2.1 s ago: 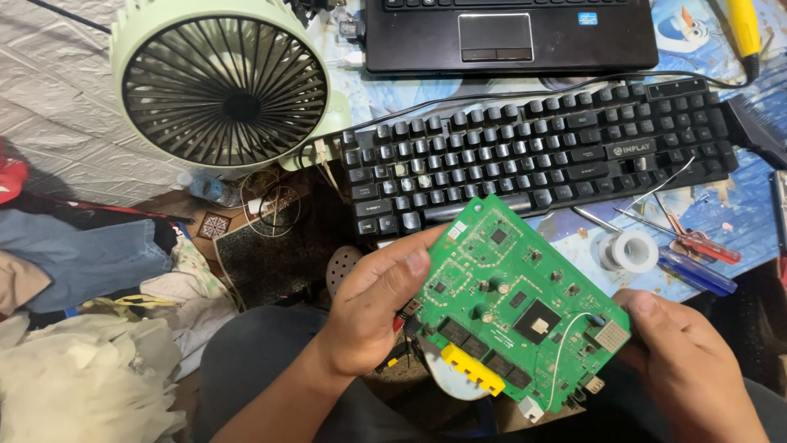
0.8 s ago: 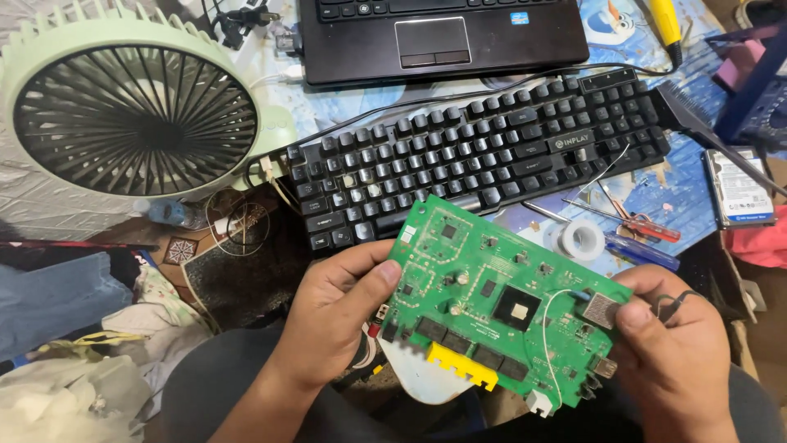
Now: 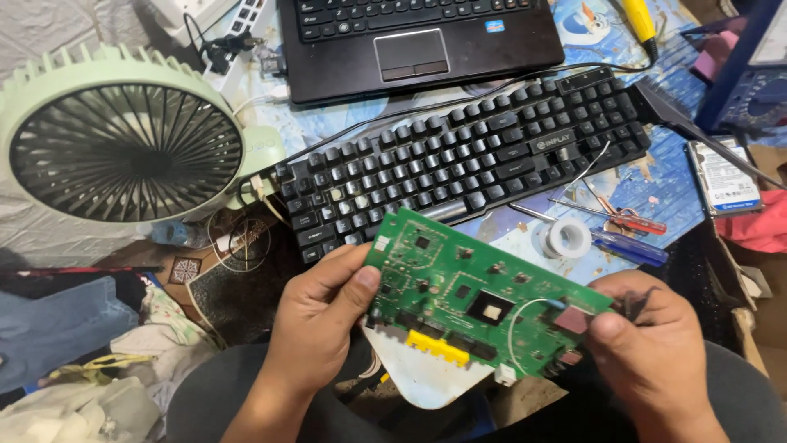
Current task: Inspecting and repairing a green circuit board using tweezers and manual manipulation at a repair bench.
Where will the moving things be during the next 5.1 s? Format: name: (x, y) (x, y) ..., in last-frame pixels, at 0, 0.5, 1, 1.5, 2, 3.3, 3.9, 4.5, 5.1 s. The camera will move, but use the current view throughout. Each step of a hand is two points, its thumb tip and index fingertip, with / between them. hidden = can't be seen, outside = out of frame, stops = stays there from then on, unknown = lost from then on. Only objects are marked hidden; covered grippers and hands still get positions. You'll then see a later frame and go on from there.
green circuit board: (480, 295) (457, 302) (425, 305) (457, 291) (437, 334) (400, 337) stops
metal tweezers: (635, 306) (604, 323) (546, 315) (596, 332) (575, 365) (536, 347) (533, 362) (530, 351) (526, 351)
left hand: (373, 272)/(393, 247) (362, 256)/(376, 232) (369, 257)/(353, 215) (422, 301)/(408, 247) (519, 399)/(504, 332) (481, 353)/(460, 317) (481, 357)/(464, 321) (483, 361)/(465, 324) (482, 363)/(467, 327)
right hand: (598, 322)/(593, 302) (574, 331)/(551, 326) (521, 325)/(510, 322) (561, 332)/(546, 325) (543, 365)/(520, 343) (543, 349)/(526, 340) (545, 379)/(543, 340) (541, 363)/(537, 343) (542, 361)/(539, 341)

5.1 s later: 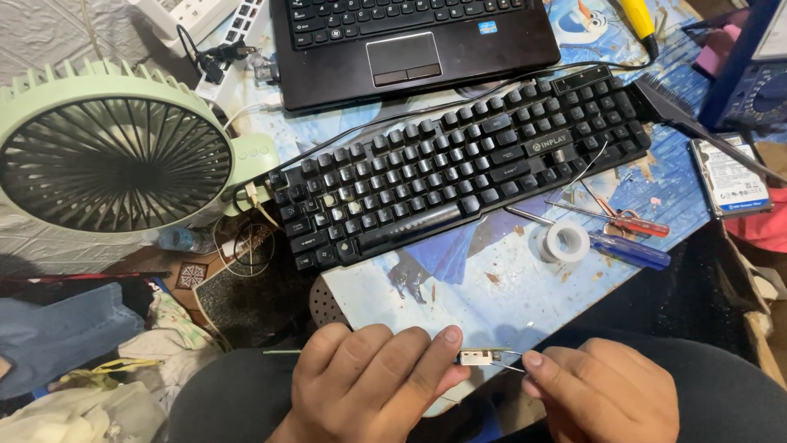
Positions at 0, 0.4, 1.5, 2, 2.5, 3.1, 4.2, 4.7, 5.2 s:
metal tweezers: (516, 362) (516, 367) (510, 352) (510, 345) (510, 346) (531, 372) (512, 356) (512, 351) (507, 350)
right hand: (532, 373)/(529, 352) (537, 374)/(528, 351) (523, 365)/(520, 349) (524, 358)/(515, 345) (527, 358)/(515, 346) (540, 387)/(535, 355) (523, 369)/(514, 343) (530, 365)/(513, 349) (527, 366)/(507, 343)

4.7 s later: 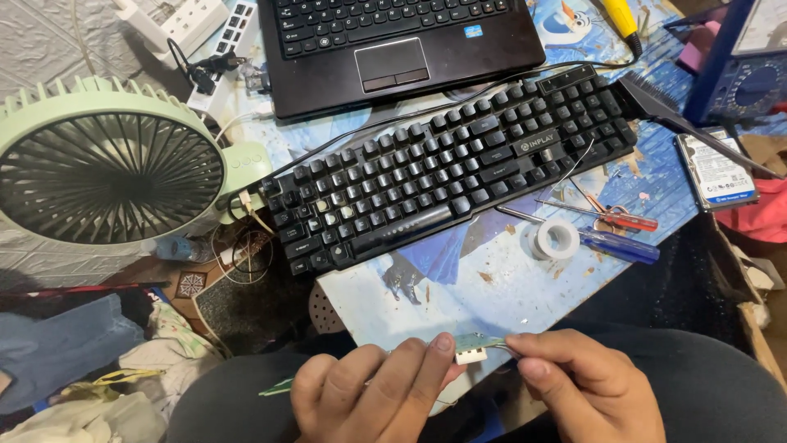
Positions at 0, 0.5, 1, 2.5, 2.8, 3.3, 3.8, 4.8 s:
metal tweezers: (508, 349) (503, 348) (508, 354) (511, 367) stops
left hand: (464, 366)/(447, 339) (461, 363)/(443, 339) (461, 360)/(432, 331) (462, 358)/(438, 330) (461, 357)/(441, 334) (467, 364)/(446, 337) (468, 365)/(447, 342) (459, 360)/(445, 334)
right hand: (526, 363)/(509, 347) (523, 364)/(503, 342) (520, 369)/(517, 344) (513, 378)/(516, 351) (509, 372)/(508, 350) (524, 382)/(521, 349) (519, 401)/(518, 350) (521, 386)/(512, 354)

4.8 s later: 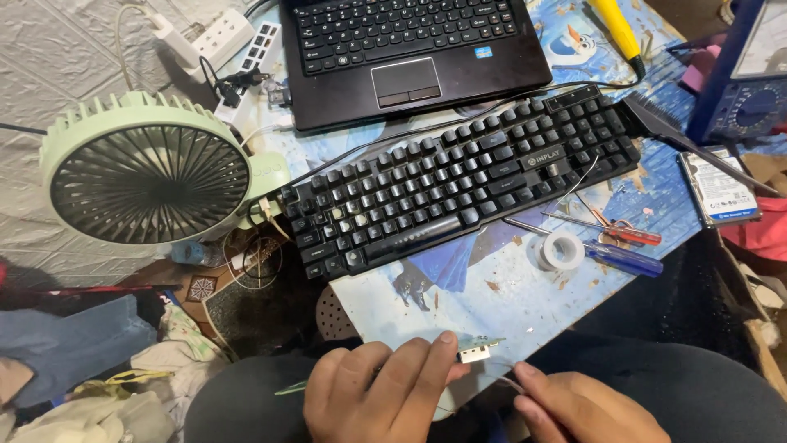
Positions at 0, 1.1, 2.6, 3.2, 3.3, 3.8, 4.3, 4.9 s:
green circuit board: (391, 367) (393, 370) (390, 366) (388, 362) (388, 362) (388, 361) (380, 340) (420, 406)
metal tweezers: (510, 377) (505, 365) (502, 380) (495, 374) (496, 373) (493, 368) (524, 365) (532, 370)
left hand: (466, 367)/(453, 342) (474, 365)/(457, 347) (469, 365)/(452, 341) (487, 379)/(450, 334) (489, 377)/(449, 333) (471, 365)/(451, 334) (438, 343)/(411, 293) (447, 363)/(442, 314)
right hand: (526, 395)/(517, 364) (514, 386)/(509, 359) (512, 389)/(504, 369) (503, 389)/(493, 363) (502, 385)/(492, 360) (499, 382)/(491, 359) (539, 376)/(529, 348) (538, 379)/(523, 350)

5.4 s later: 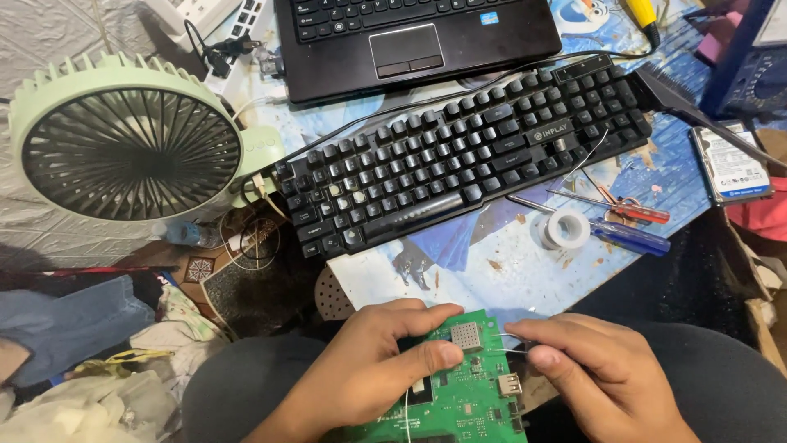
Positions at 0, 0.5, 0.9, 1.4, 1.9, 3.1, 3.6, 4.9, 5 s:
metal tweezers: (516, 345) (514, 345) (510, 348) (509, 358) (506, 361) (504, 364) (501, 354) (517, 346) (518, 346)
left hand: (457, 342)/(468, 306) (454, 340)/(468, 304) (457, 348)/(467, 306) (460, 353)/(466, 309) (460, 353)/(466, 314) (461, 360)/(464, 315) (459, 351)/(460, 307) (472, 346)/(466, 302) (473, 347)/(466, 304)
right hand: (536, 353)/(507, 329) (533, 352)/(509, 330) (528, 354)/(503, 326) (535, 363)/(511, 341) (539, 364)/(509, 343) (562, 369)/(508, 346) (552, 367)/(508, 339) (554, 338)/(524, 330) (558, 337)/(526, 329)

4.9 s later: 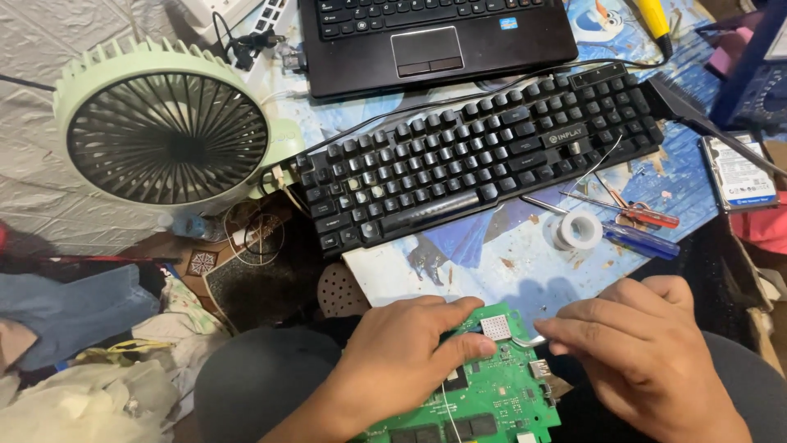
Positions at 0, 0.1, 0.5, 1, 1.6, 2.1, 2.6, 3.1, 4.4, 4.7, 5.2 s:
green circuit board: (457, 384) (458, 384) (461, 388) (453, 378) (441, 385) (436, 357) (431, 346) (466, 361) (520, 387) stops
metal tweezers: (531, 341) (532, 341) (535, 344) (535, 340) (575, 296) (614, 294) (527, 321) (538, 287) (521, 302) stops
left hand: (488, 339)/(479, 298) (489, 340)/(478, 300) (492, 344)/(481, 298) (482, 332)/(475, 290) (470, 357)/(489, 310) (452, 311)/(456, 268) (430, 297)/(434, 254) (432, 310)/(446, 249) (449, 340)/(475, 303) (457, 356)/(479, 314) (468, 369)/(481, 328)
right hand: (568, 334)/(538, 325) (572, 333)/(541, 325) (578, 332)/(545, 330) (558, 343)/(538, 324) (583, 306)/(571, 280) (590, 303)/(590, 264) (524, 330)/(511, 294) (535, 304)/(522, 278) (522, 316)/(503, 312) (523, 319)/(504, 312) (519, 323)/(500, 313)

